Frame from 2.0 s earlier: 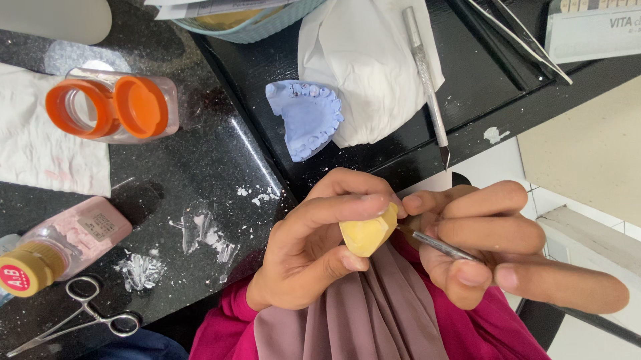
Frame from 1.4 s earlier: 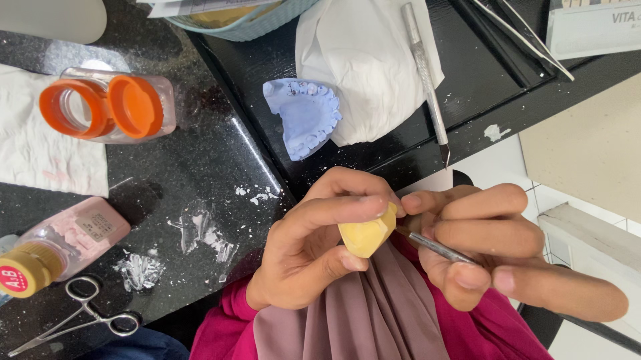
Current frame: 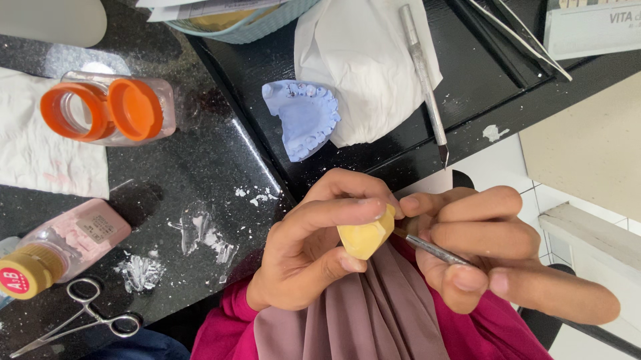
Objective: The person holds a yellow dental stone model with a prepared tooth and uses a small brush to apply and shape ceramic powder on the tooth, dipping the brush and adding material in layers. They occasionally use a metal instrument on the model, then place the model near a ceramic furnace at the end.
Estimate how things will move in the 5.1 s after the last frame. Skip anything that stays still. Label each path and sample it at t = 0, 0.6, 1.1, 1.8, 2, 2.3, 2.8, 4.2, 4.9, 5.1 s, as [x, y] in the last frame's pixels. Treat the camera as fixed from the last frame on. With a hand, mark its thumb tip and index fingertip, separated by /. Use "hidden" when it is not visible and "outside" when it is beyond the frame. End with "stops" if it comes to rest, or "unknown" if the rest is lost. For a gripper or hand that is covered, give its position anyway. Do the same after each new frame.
yellow dental stone model: [365, 233] [367, 235] [367, 234] [359, 217] [353, 213] [355, 214] stops
thin black-handled brush: [499, 280] [501, 280] [507, 278] [531, 237] [515, 232] [506, 229] [502, 236] [500, 251] [483, 254] [496, 249]
left hand: [356, 261]/[374, 210] [359, 259]/[375, 214] [356, 259]/[375, 212] [345, 248]/[362, 184] [345, 249]/[346, 179] [353, 256]/[360, 176] [360, 257]/[362, 187] [354, 256]/[364, 182] [354, 255]/[363, 181] [353, 255]/[363, 177]
right hand: [466, 271]/[492, 257] [481, 270]/[500, 254] [486, 269]/[506, 255] [514, 248]/[520, 211] [521, 258]/[505, 207] [502, 241]/[475, 200] [492, 236]/[478, 205] [440, 209]/[493, 214] [422, 223]/[481, 228] [444, 226]/[494, 226]

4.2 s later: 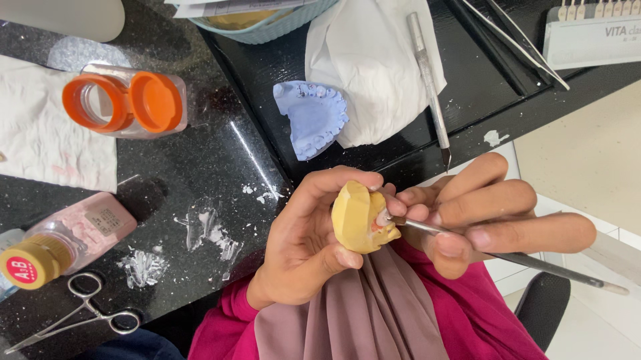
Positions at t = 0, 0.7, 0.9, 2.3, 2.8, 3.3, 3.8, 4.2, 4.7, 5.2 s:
yellow dental stone model: [362, 218] [360, 217] [360, 217] [370, 240] stops
thin black-handled brush: [501, 253] [484, 256] [496, 251] [505, 282] [503, 285] [502, 296] [497, 299] [491, 302] [497, 298] [503, 290]
left hand: [357, 256]/[367, 184] [357, 255]/[366, 183] [356, 255]/[366, 179] [387, 272]/[354, 254] [387, 274]/[354, 253] [383, 266]/[350, 245] [382, 264]/[357, 255] [384, 267]/[356, 257] [381, 265]/[353, 255] [383, 266]/[354, 250]
right hand: [442, 211]/[493, 217] [424, 225]/[482, 231] [445, 229]/[494, 229] [477, 280]/[469, 256] [462, 281]/[481, 261] [456, 279]/[491, 271] [455, 285]/[492, 286] [452, 280]/[488, 280] [451, 276]/[489, 279] [462, 278]/[493, 266]

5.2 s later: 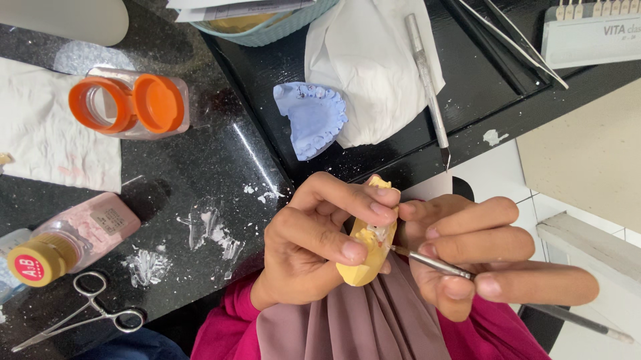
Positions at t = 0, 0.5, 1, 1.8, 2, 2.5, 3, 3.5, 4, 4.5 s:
left hand: [384, 265]/[354, 249] [380, 262]/[358, 254] [385, 265]/[359, 254] [384, 261]/[358, 249] [385, 260]/[361, 249] [384, 259]/[367, 250] [376, 255]/[369, 246] [377, 254]/[371, 247] [385, 258]/[358, 242] [385, 264]/[353, 236]
right hand: [462, 277]/[494, 265] [465, 286]/[490, 270] [459, 277]/[490, 272] [453, 270]/[490, 270] [452, 284]/[489, 281] [456, 283]/[489, 273] [459, 278]/[493, 273] [469, 283]/[502, 280] [450, 274]/[489, 278] [457, 285]/[490, 274]

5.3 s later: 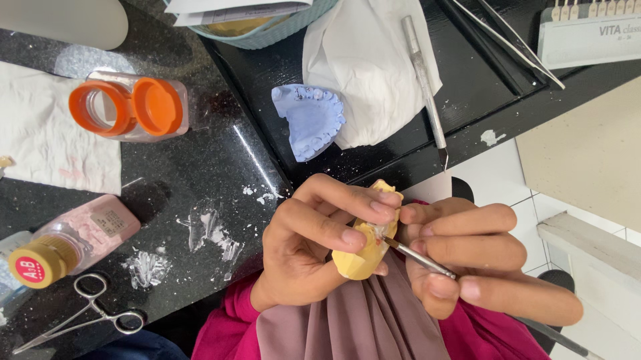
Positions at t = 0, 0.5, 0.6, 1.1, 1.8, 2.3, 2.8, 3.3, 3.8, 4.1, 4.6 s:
yellow dental stone model: [369, 235] [366, 235] [366, 235] [358, 228] [357, 229] [358, 230] stops
thin black-handled brush: [487, 296] [480, 293] [487, 295] [506, 273] [497, 273] [498, 277] [502, 279] [505, 273] [499, 280] [495, 282] [488, 285]
left hand: [383, 264]/[351, 236] [387, 265]/[348, 235] [387, 265]/[348, 235] [369, 261]/[355, 203] [362, 261]/[359, 202] [363, 261]/[359, 207] [363, 262]/[362, 207] [363, 261]/[361, 207] [366, 264]/[359, 207] [368, 266]/[355, 211] [372, 267]/[354, 214]
right hand: [443, 266]/[484, 274] [436, 269]/[476, 277] [451, 276]/[490, 282] [465, 255]/[491, 246] [449, 250]/[485, 247] [454, 252]/[490, 251] [454, 255]/[488, 250] [464, 247]/[496, 247] [455, 264]/[485, 256] [453, 270]/[484, 257] [441, 262]/[475, 257]

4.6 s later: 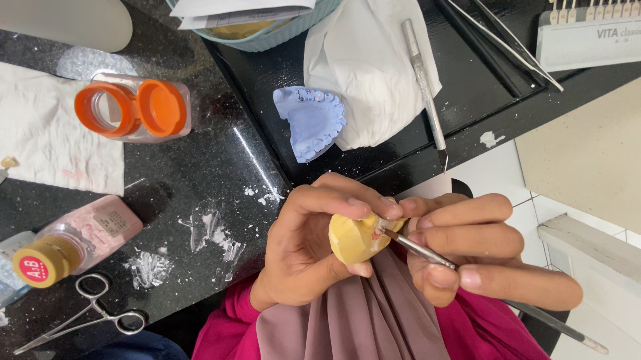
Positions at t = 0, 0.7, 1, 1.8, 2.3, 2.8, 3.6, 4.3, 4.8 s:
thin black-handled brush: [489, 286] [495, 288] [492, 288] [490, 292] [483, 293] [481, 289] [486, 289] [497, 281] [499, 276]
left hand: [373, 268]/[356, 215] [376, 270]/[353, 215] [376, 274]/[349, 216] [377, 273]/[349, 219] [376, 274]/[350, 219] [377, 270]/[353, 219] [371, 266]/[347, 211] [357, 262]/[356, 193] [336, 257]/[373, 181]
right hand: [442, 263]/[476, 259] [453, 271]/[480, 260] [447, 269]/[479, 262] [442, 273]/[475, 263] [438, 265]/[478, 271] [433, 269]/[469, 262] [446, 272]/[481, 267] [458, 274]/[491, 263] [449, 261]/[478, 252]

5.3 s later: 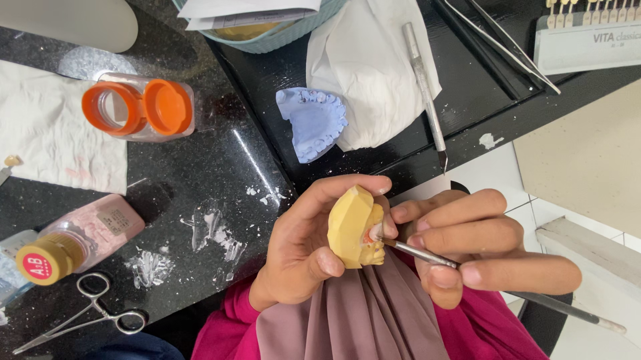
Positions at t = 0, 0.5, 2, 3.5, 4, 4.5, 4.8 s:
yellow dental stone model: [356, 227] [357, 225] [363, 196] [378, 206] [378, 208] [380, 212] [379, 215]
thin black-handled brush: [495, 280] [505, 278] [396, 84] stops
left hand: [332, 260]/[375, 179] [333, 255]/[375, 176] [341, 210]/[351, 140] [368, 238]/[372, 180] [367, 239]/[374, 183] [368, 243]/[376, 190] [368, 247]/[377, 194]
right hand: [448, 261]/[476, 250] [456, 261]/[490, 253] [439, 155]/[433, 142] [393, 224]/[398, 195] [395, 226]/[397, 196] [397, 229]/[400, 199] [396, 232]/[402, 203]

